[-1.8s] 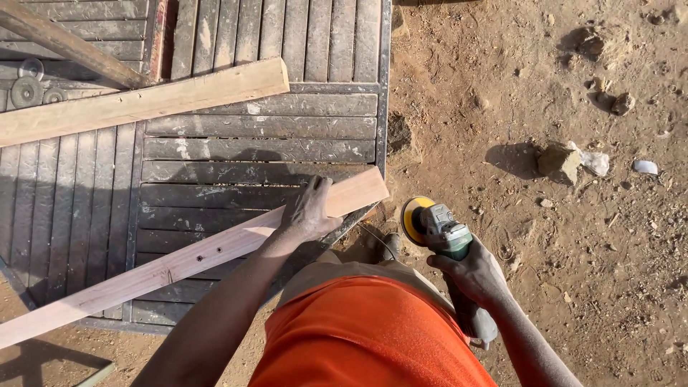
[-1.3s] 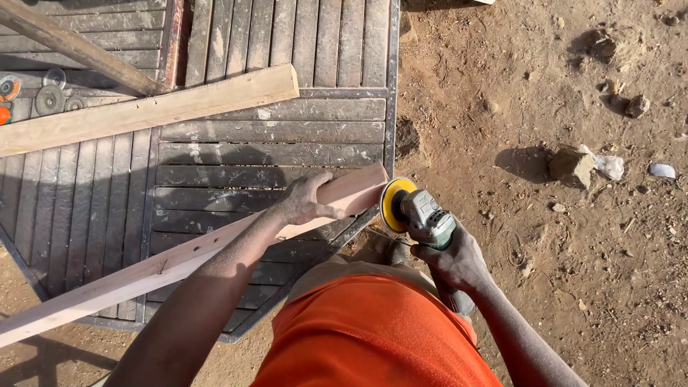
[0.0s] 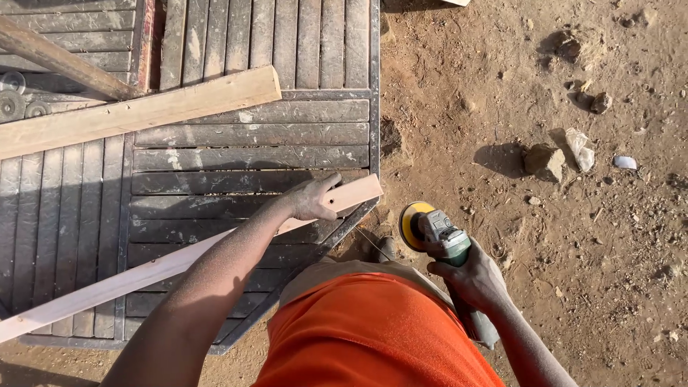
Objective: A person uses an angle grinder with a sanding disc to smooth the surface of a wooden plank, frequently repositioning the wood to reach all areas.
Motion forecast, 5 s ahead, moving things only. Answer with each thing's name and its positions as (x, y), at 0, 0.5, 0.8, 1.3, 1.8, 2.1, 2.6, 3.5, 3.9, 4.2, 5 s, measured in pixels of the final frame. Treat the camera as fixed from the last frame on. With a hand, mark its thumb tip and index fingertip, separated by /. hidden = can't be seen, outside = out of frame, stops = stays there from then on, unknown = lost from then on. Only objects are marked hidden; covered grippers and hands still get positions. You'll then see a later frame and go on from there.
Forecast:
angle grinder with yellow sanding disc: (453, 252) (430, 229) (427, 232) (441, 238) (446, 261) (458, 265) (431, 230) (423, 233) (449, 260) (452, 248) (440, 241)
long pinkish wooden plank with holes: (183, 261) (177, 258) (177, 258) (180, 260) (180, 260) (187, 257) (169, 248) (165, 253) (166, 252) (165, 257) (173, 264)
left hand: (336, 216)/(343, 177) (335, 203)/(330, 198) (340, 205)/(333, 198) (337, 208)/(329, 201) (341, 206)/(330, 196) (337, 235)/(338, 193) (324, 208)/(329, 178) (320, 208)/(335, 185) (319, 209)/(332, 196) (336, 232)/(336, 205) (325, 247)/(308, 216)
right hand: (423, 266)/(449, 253) (401, 243)/(428, 226) (398, 246)/(421, 234) (405, 251)/(428, 240) (420, 281)/(448, 262) (429, 275)/(455, 263) (397, 248)/(423, 226) (396, 252)/(420, 230) (425, 276)/(440, 247) (418, 259)/(440, 250) (413, 263)/(426, 252)

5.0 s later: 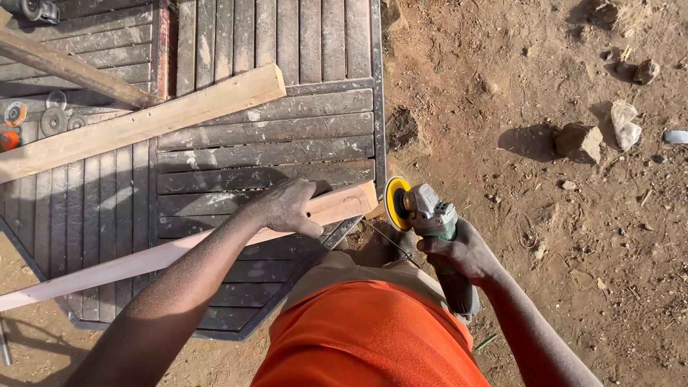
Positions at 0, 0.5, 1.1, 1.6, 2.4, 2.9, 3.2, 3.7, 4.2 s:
angle grinder with yellow sanding disc: (439, 226) (432, 220) (439, 217) (452, 221) (453, 236) (420, 208) (421, 242) (409, 249) (370, 232)
long pinkish wooden plank with holes: (177, 253) (186, 255) (193, 250) (201, 244) (208, 233) (204, 233) (204, 229) (181, 224) (183, 233)
left hand: (321, 235)/(307, 206) (335, 243)/(322, 214) (334, 239)/(323, 208) (334, 228)/(325, 200) (345, 192)/(348, 176) (347, 194)/(351, 179) (346, 187)/(348, 174) (261, 221)/(240, 189) (202, 246)/(176, 214)
right hand: (410, 248)/(425, 237) (408, 244)/(414, 224) (415, 242)/(419, 221) (428, 240)/(440, 232) (423, 254)/(440, 245) (394, 218)/(411, 215) (401, 252)/(416, 249) (390, 259)/(398, 252) (352, 247)/(365, 238)

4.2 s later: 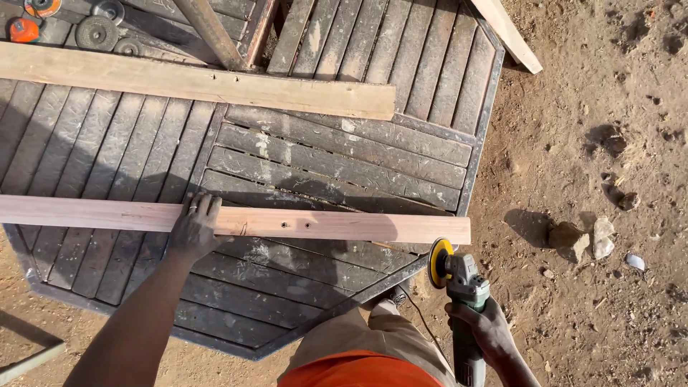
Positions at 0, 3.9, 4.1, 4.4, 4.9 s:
angle grinder with yellow sanding disc: (468, 299) hidden (495, 357) (440, 286) (431, 278)
long pinkish wooden plank with holes: (220, 220) (28, 336) (98, 293) (135, 268) (208, 250)
left hand: (236, 241)/(219, 197) outside outside (83, 258)/(74, 306) (134, 250)/(109, 277)

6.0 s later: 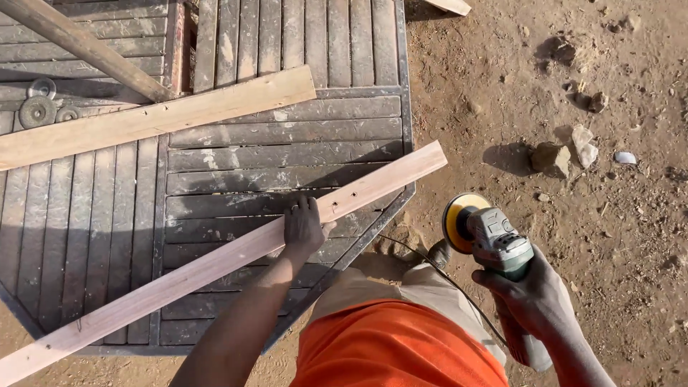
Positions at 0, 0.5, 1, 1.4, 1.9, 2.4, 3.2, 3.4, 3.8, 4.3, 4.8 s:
angle grinder with yellow sanding disc: (505, 260) (566, 213) (533, 190) (464, 183) (324, 229) (489, 173) (328, 227) (369, 196) (514, 158) (383, 218) (425, 205)
long pinkish wooden plank with holes: (231, 256) (280, 240) (263, 249) (227, 261) (238, 255) (254, 249) (257, 250) stops
left hand: (335, 223)/(313, 198) (384, 218)/(363, 183) (282, 222)/(248, 225) (209, 247)/(169, 276) (207, 245)/(165, 272) (211, 249)/(165, 271) (207, 250)/(167, 276) stops
right hand: (481, 273)/(505, 253) (543, 232)/(562, 216) (512, 206)/(532, 189) (449, 201)/(478, 181) (325, 248)/(337, 220) (471, 189)/(504, 175) (336, 240)/(344, 214) (370, 213)/(384, 194) (493, 174)/(532, 163) (379, 233)/(399, 215) (420, 222)/(439, 206)

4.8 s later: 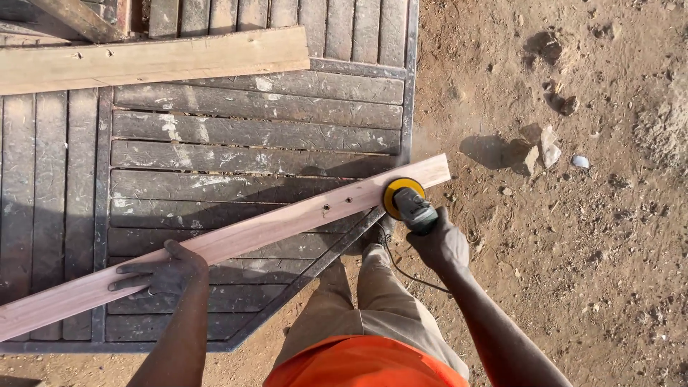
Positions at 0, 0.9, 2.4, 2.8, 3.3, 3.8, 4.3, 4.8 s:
angle grinder with yellow sanding disc: (419, 217) (495, 221) (496, 218) (512, 237) (514, 211) (507, 239) (506, 209) (508, 237)
long pinkish wooden plank with holes: (228, 242) (239, 242) (270, 225) (252, 227) (243, 225) (244, 221) (238, 222) (243, 217)
left hand: (166, 241)/(114, 275) (391, 210)/(381, 168) (428, 192)/(406, 171) (415, 204)/(410, 163) (427, 191)/(408, 172) (433, 189)/(412, 171) (428, 193)/(410, 172) (435, 191)/(409, 144)
right hand: (413, 236)/(433, 219) (472, 224)/(486, 227) (475, 228)/(482, 226) (484, 242)/(493, 243) (491, 217)/(501, 214) (482, 243)/(490, 245) (482, 218)/(492, 218) (485, 245)/(495, 245)

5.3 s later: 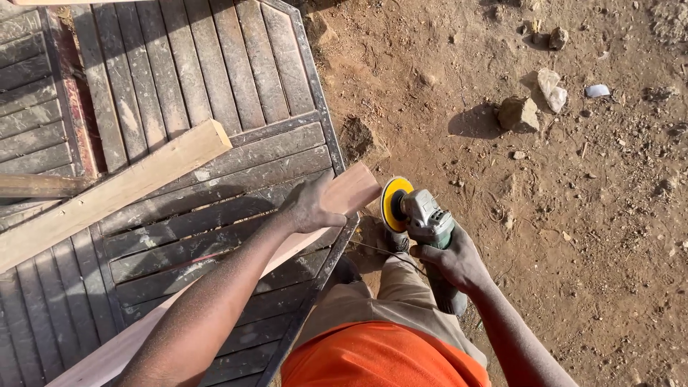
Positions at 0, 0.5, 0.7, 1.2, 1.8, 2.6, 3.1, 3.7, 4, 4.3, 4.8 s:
angle grinder with yellow sanding disc: (433, 230) (441, 246) (442, 241) (432, 237) (455, 217) (464, 223) (476, 197) (452, 178) (467, 189) (467, 188) (494, 202)
long pinkish wooden plank with holes: (159, 320) (260, 263) (268, 262) (264, 258) (208, 297) (223, 296) (228, 313) (231, 319) (232, 308) (239, 309) (237, 304)
left hand: (347, 221)/(332, 191) (342, 219)/(329, 197) (346, 223)/(333, 201) (337, 220)/(325, 190) (349, 226)/(331, 191) (353, 232)/(339, 199) (362, 252)/(355, 222) (369, 259)/(361, 228) (363, 243)/(354, 216) (365, 243)/(358, 222) (366, 235)/(355, 210)
right hand: (403, 247)/(422, 231) (412, 262)/(432, 250) (411, 258)/(432, 245) (410, 256)/(424, 244) (432, 240)/(442, 226) (447, 256)/(456, 233) (460, 232)/(463, 212) (444, 205)/(443, 187) (451, 204)/(449, 197) (451, 206)/(448, 202) (480, 221)/(478, 213)

